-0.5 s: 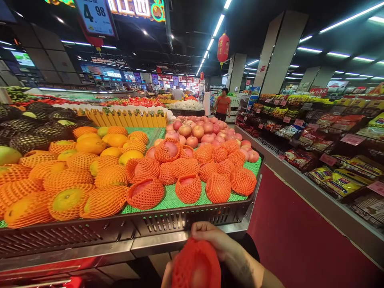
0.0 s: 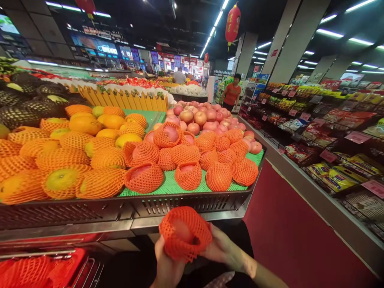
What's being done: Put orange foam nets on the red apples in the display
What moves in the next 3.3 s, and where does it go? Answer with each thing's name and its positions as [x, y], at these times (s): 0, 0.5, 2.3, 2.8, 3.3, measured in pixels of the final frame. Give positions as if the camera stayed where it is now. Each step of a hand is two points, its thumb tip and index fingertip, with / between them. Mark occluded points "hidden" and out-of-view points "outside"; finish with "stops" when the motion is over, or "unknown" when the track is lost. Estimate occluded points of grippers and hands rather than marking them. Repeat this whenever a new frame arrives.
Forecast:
red apple in orange foam net: [184, 233] [194, 235] [191, 130] stops
orange foam net: hidden hidden outside outside [180, 256]
left hand: [169, 231]/[178, 232] [187, 235]/[184, 222] outside unknown
right hand: [204, 226]/[186, 225] [201, 271]/[196, 211] unknown

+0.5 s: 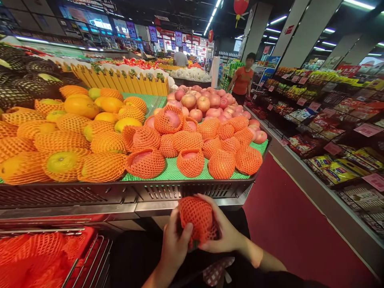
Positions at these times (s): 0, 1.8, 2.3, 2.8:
red apple in orange foam net: [196, 219] [194, 116] stops
orange foam net: hidden outside outside [183, 237]
left hand: [189, 219]/[186, 207] outside unknown

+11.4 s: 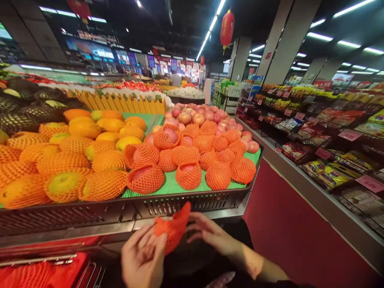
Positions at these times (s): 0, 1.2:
orange foam net: [172, 227] [203, 214]
left hand: [160, 232]/[147, 225] [185, 226]/[187, 234]
right hand: [199, 236]/[184, 218] [219, 213]/[224, 217]

